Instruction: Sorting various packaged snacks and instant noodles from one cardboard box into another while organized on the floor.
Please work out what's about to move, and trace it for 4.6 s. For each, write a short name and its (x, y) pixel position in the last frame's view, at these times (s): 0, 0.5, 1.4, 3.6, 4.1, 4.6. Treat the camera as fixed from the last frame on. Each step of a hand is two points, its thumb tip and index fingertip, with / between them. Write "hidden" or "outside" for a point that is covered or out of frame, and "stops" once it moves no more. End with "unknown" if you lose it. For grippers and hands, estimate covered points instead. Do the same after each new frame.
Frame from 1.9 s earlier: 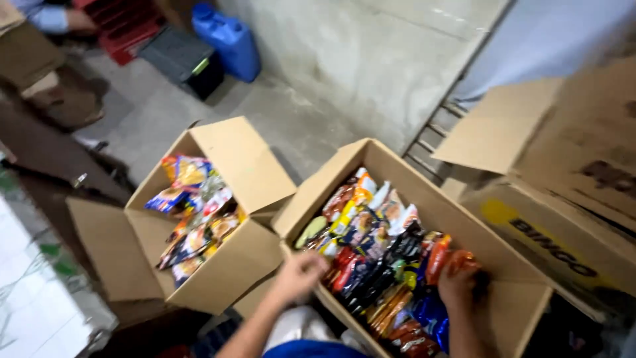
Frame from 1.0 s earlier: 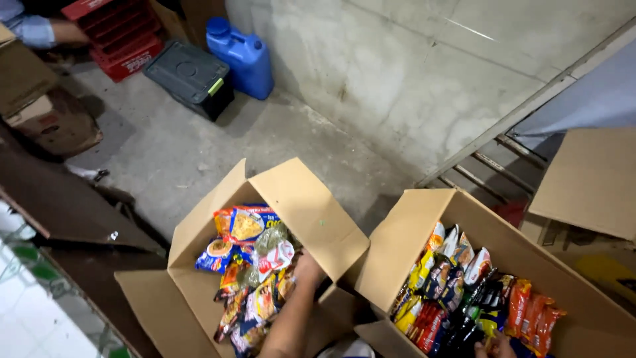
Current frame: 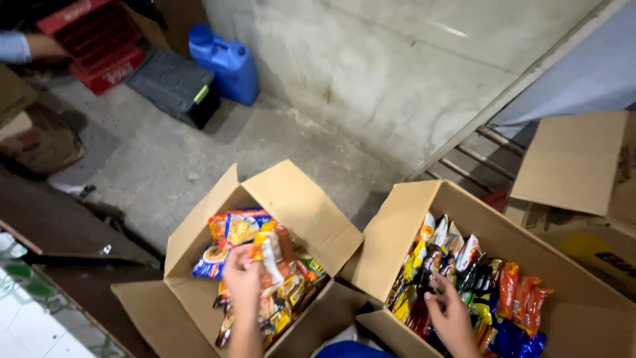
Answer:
orange noodle packet with yellow edge: (275, 255) (421, 299) (537, 296) hidden hidden hidden
orange noodle packet: (218, 228) (218, 228) hidden (224, 218) (220, 216) (214, 213)
blue and orange Extra Big noodle packet: (244, 227) (244, 227) (244, 227) (248, 223) (258, 219) (238, 241)
left hand: (258, 259)/(254, 248) (400, 299)/(399, 275) (483, 352)/(468, 354) (251, 223)/(223, 224) (262, 231)/(239, 219) (237, 245)/(228, 228)
right hand: (428, 294)/(437, 274) (462, 327)/(444, 290) (529, 302)/(540, 305) unknown

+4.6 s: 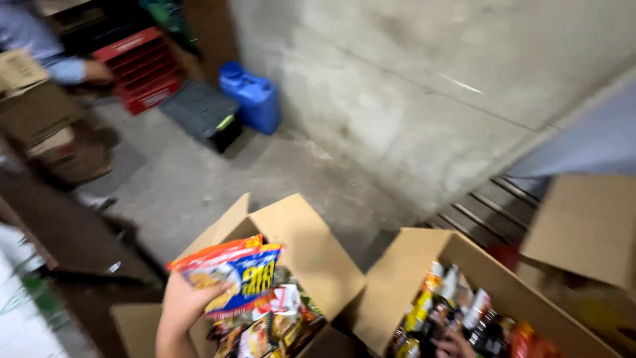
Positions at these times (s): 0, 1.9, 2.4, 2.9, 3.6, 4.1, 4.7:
orange noodle packet: (214, 252) outside outside outside outside outside outside
blue and orange Extra Big noodle packet: (235, 281) hidden hidden outside outside outside outside
right hand: (434, 349)/(439, 328) outside outside outside outside outside outside

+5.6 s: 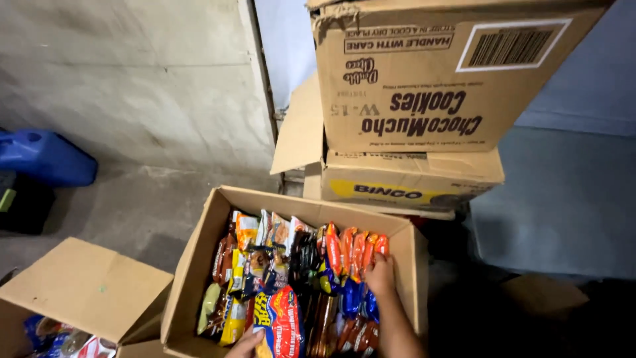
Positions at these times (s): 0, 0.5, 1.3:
blue and orange Extra Big noodle packet: (277, 323) (343, 308) (349, 323)
left hand: (262, 327)/(273, 316) (318, 322)/(311, 307) (303, 342)/(292, 346)
right hand: (372, 261)/(376, 251) (351, 309)/(350, 313) (350, 334)/(349, 331)

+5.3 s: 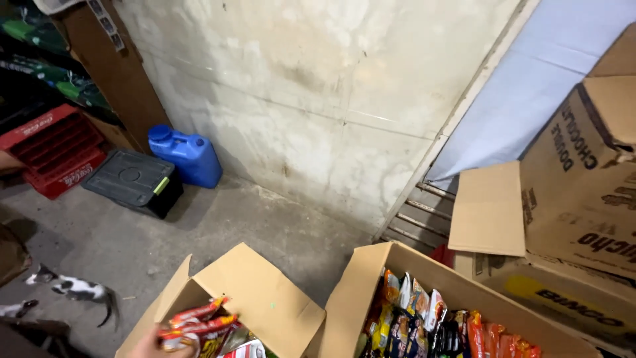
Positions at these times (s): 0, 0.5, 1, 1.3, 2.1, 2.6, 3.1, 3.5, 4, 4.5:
red Extra Big noodle packet: (197, 313) outside outside outside outside outside outside outside outside outside
red Extra Big noodle packet: (202, 336) outside outside outside outside outside outside outside outside outside
left hand: (196, 339)/(178, 333) outside/(380, 337) outside outside outside outside outside outside outside outside

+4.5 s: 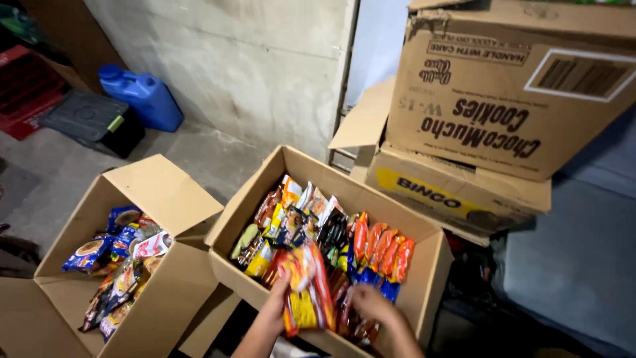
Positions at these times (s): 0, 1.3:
red Extra Big noodle packet: (306, 289) (363, 319)
left hand: (290, 271)/(307, 268) (326, 308)/(322, 302)
right hand: (351, 295)/(351, 296) (350, 324)/(350, 316)

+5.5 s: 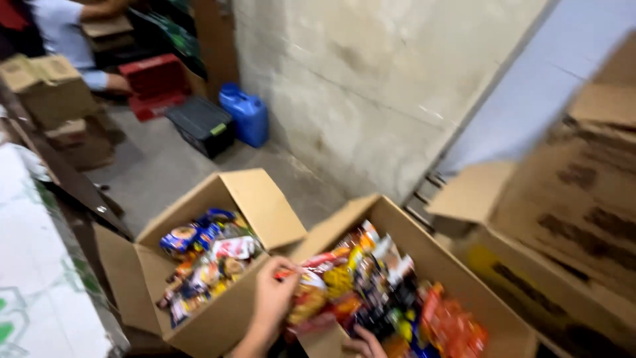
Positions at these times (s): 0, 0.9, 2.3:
red Extra Big noodle packet: (323, 291) outside outside
left hand: (300, 271)/(294, 272) outside outside
right hand: (362, 350)/(357, 329) outside outside

